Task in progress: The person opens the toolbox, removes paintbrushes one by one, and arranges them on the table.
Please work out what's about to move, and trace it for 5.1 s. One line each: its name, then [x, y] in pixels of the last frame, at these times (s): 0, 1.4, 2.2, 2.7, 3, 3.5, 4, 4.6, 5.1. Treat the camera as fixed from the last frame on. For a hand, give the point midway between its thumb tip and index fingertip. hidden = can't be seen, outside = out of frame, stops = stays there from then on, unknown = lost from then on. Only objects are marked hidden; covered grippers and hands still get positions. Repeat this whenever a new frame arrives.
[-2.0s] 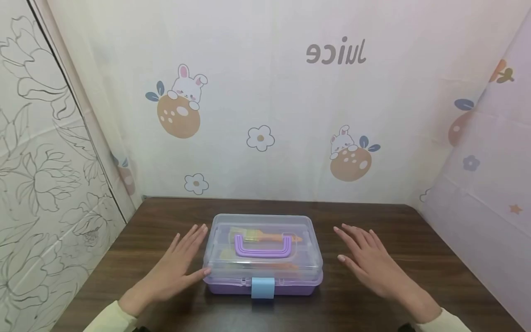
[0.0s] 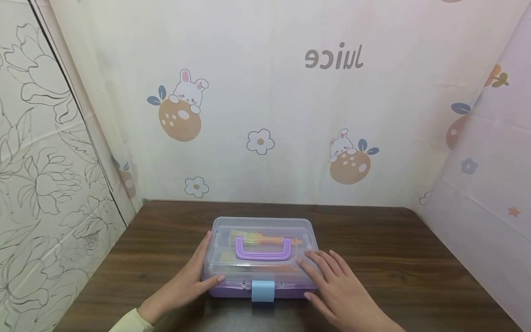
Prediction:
right hand: [309, 278] [278, 300] [271, 301] [269, 293] [268, 292] [267, 290] [265, 288] [266, 297] [265, 302]

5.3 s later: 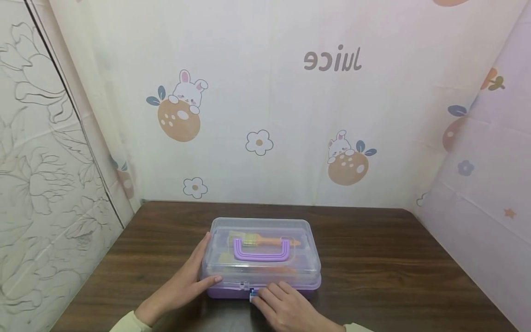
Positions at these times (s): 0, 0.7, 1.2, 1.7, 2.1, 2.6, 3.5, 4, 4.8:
right hand: [264, 306] [274, 298] [286, 280] [298, 268] [304, 260] [310, 253] stops

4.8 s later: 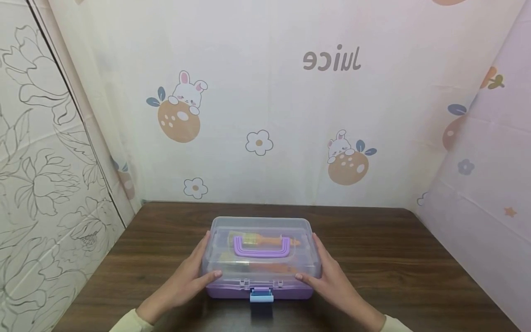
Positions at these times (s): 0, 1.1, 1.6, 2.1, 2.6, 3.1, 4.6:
left hand: [222, 251] [222, 240] [221, 232] [222, 227] [222, 219] [222, 212] [216, 207]
right hand: [312, 254] [315, 242] [316, 235] [315, 229] [317, 220] [321, 228] [317, 205]

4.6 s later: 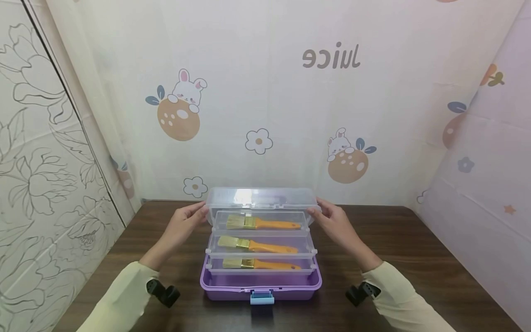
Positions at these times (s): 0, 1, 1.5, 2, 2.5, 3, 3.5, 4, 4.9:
left hand: [215, 205] [219, 193] [220, 188] [221, 188] [223, 187] [225, 187] [225, 188] [224, 191] [226, 193]
right hand: [317, 203] [318, 190] [319, 187] [317, 184] [316, 183] [316, 184] [317, 186] [317, 189] [315, 193]

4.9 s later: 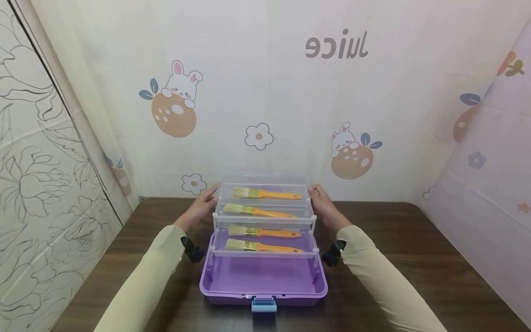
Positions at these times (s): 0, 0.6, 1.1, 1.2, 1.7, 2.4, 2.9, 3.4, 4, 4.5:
left hand: [225, 191] [226, 195] [225, 203] [225, 204] [225, 206] [226, 210] [226, 213] [227, 214] [226, 218] [225, 220]
right hand: [318, 190] [315, 193] [313, 197] [312, 197] [313, 198] [309, 206] [308, 209] [309, 210] [320, 209] [327, 202]

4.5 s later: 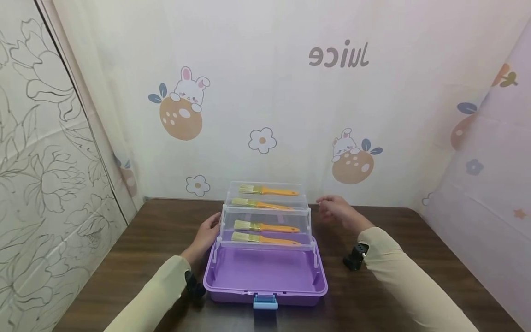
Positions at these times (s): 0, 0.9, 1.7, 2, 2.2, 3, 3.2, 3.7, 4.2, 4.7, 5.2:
orange-handled paintbrush: [266, 241] [266, 241] [266, 241] [266, 241] [266, 241] [266, 241] [266, 240] [266, 240] [265, 237] [266, 232] [273, 231]
right hand: [328, 205] [307, 206] [273, 226] [267, 234] [266, 238] [265, 242] [265, 241] [265, 242] [264, 238] [263, 232] [269, 231]

